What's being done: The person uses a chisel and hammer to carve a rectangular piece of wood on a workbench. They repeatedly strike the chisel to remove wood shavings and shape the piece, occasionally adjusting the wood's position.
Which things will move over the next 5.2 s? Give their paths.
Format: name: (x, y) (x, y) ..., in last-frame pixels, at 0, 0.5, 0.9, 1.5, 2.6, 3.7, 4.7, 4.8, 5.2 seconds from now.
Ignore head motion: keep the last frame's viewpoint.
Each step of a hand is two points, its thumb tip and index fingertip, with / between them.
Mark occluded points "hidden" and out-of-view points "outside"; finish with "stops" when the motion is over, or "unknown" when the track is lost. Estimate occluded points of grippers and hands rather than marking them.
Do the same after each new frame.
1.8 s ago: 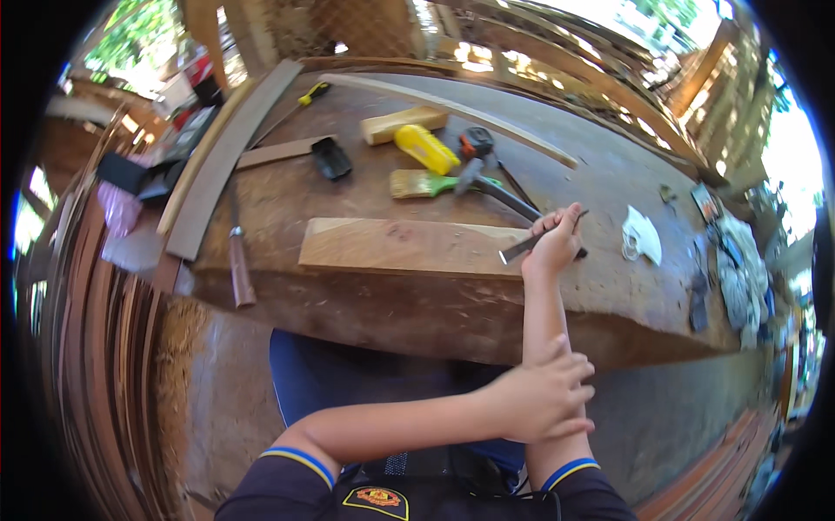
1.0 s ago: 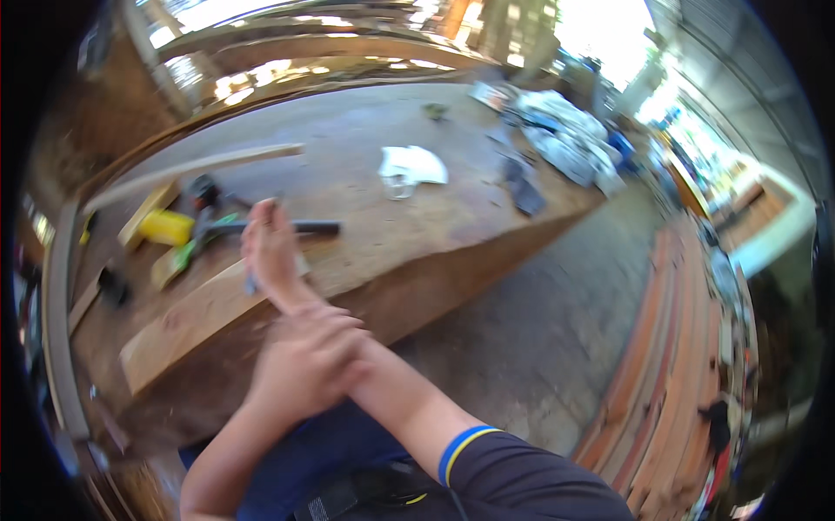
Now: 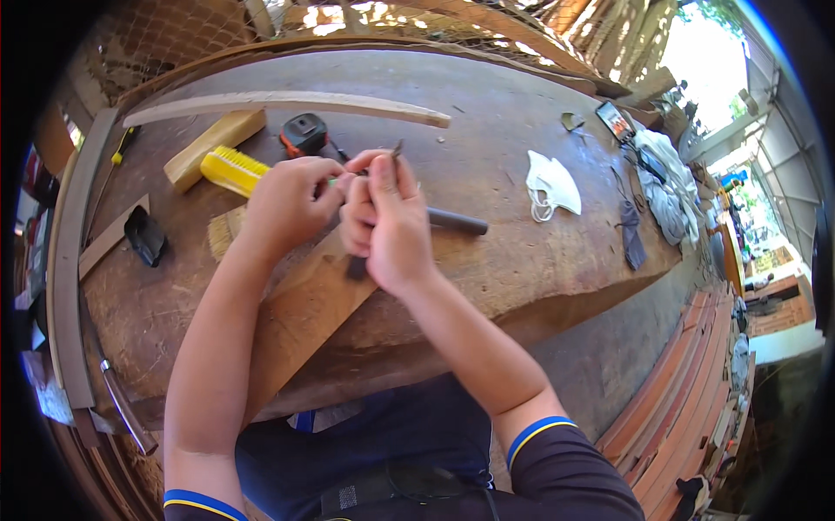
metal chisel: (374, 212) (457, 221) (436, 238) (447, 239) (422, 231) (393, 226) (361, 236) (345, 248) (430, 207)
left hand: (350, 182)/(341, 182) (362, 175)/(353, 178) (383, 184)/(358, 185) (380, 184)/(360, 181) (379, 183)/(361, 181) (373, 185)/(357, 186) (360, 189)/(347, 187) stops
right hand: (396, 152)/(365, 172) (522, 172)/(474, 198) (502, 178)/(458, 202) (502, 185)/(458, 207) (486, 169)/(441, 188) (453, 156)/(411, 185) (410, 171)/(376, 204) (358, 202)/(342, 231) (416, 190)/(426, 194)

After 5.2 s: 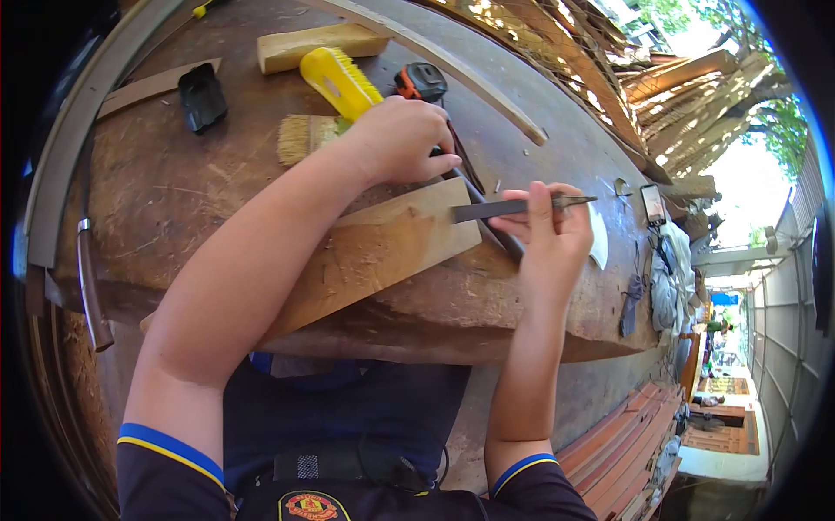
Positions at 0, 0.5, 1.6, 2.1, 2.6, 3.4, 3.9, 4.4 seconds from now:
metal chisel: (522, 206) (481, 209) (457, 197) (523, 196) (452, 191) (461, 176) (430, 209) (424, 224)
left hand: (451, 161)/(437, 151) (451, 158)/(434, 151) (445, 162)/(429, 153) (456, 160)/(442, 152) (458, 154)/(447, 150) (454, 136)/(459, 136) (455, 142)/(456, 140) (462, 138)/(461, 138)
right hand: (520, 186)/(520, 193) (477, 193)/(503, 188) (462, 179)/(482, 180) (503, 172)/(519, 179) (451, 168)/(472, 174) (437, 166)/(464, 159) (414, 194)/(436, 174) (422, 195)/(446, 178)

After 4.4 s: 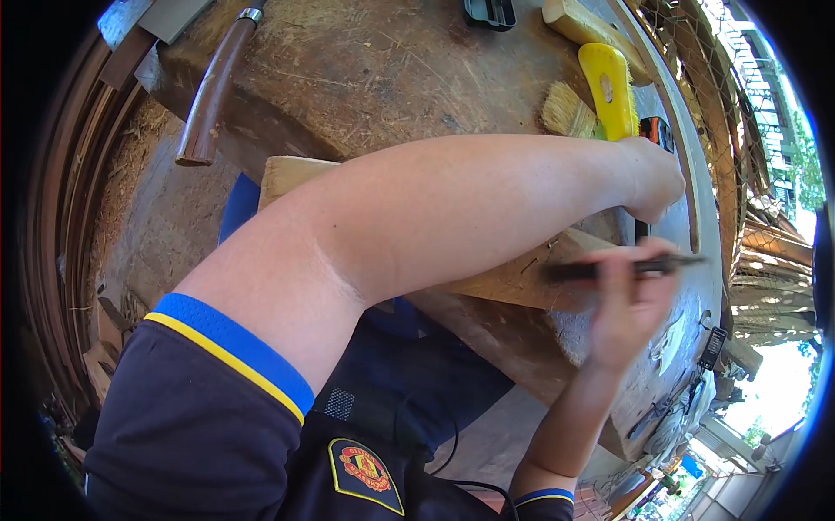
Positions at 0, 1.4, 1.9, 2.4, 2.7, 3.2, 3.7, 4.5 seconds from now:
metal chisel: (622, 267) (604, 327) (600, 311) (641, 309) (638, 297) (596, 306) (606, 257) (598, 252)
left hand: (656, 207)/(650, 205) (653, 199)/(652, 193) (651, 198)/(653, 193) (650, 197)/(653, 193) (652, 198)/(652, 193) (652, 198)/(652, 191) (666, 200)/(660, 190) (593, 292)/(647, 240)
right hand: (640, 246)/(659, 246) (608, 313)/(615, 317) (554, 307)/(568, 304) (586, 293)/(602, 290) (584, 288)/(594, 289) (547, 299)/(560, 300) (591, 245)/(592, 250) (598, 235)/(597, 241)

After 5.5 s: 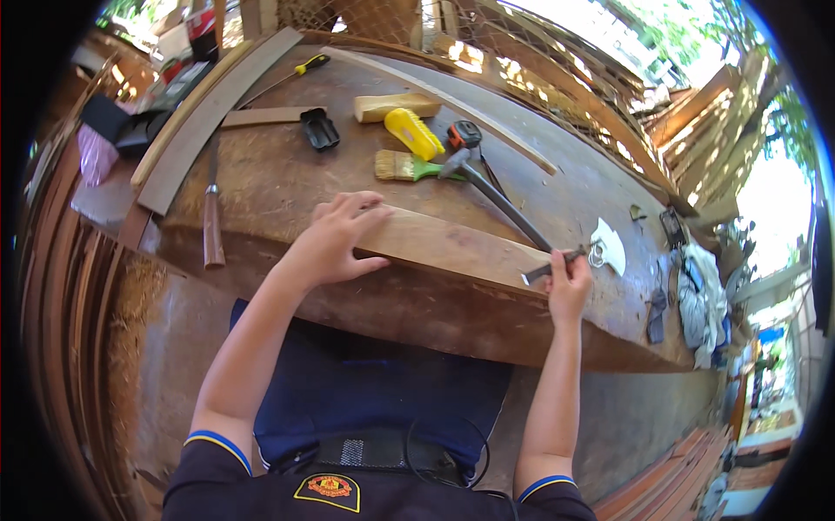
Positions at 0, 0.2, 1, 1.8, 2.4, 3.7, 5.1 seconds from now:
metal chisel: (557, 264) (593, 262) (569, 281) (537, 276) (575, 263) (581, 251) (567, 245)
large rectangular wood block: (450, 250) (490, 254) (500, 267) (488, 266) (483, 266) stops
left hand: (380, 264)/(387, 207) (415, 277)/(420, 219) (439, 303)/(422, 246) (444, 307)/(421, 251) stops
right hand: (557, 249)/(558, 256) (587, 253)/(588, 260) (571, 267)/(568, 276) (541, 260)/(541, 271) (565, 249)/(566, 258) (572, 237)/(574, 247) (552, 232)/(553, 241)

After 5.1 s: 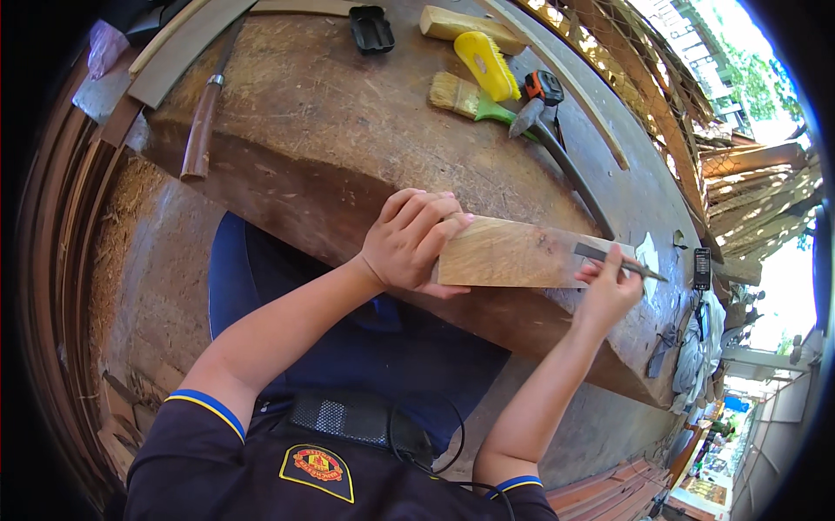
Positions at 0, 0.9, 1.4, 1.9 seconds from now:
metal chisel: (620, 262) (604, 296) (603, 295) (606, 289)
left hand: (470, 287)/(465, 214) (478, 278)/(468, 189) (480, 272)/(470, 192) (482, 270)/(470, 192)
right hand: (611, 241)/(606, 250) (596, 274)/(588, 282) (601, 274)/(592, 285) (604, 267)/(595, 276)

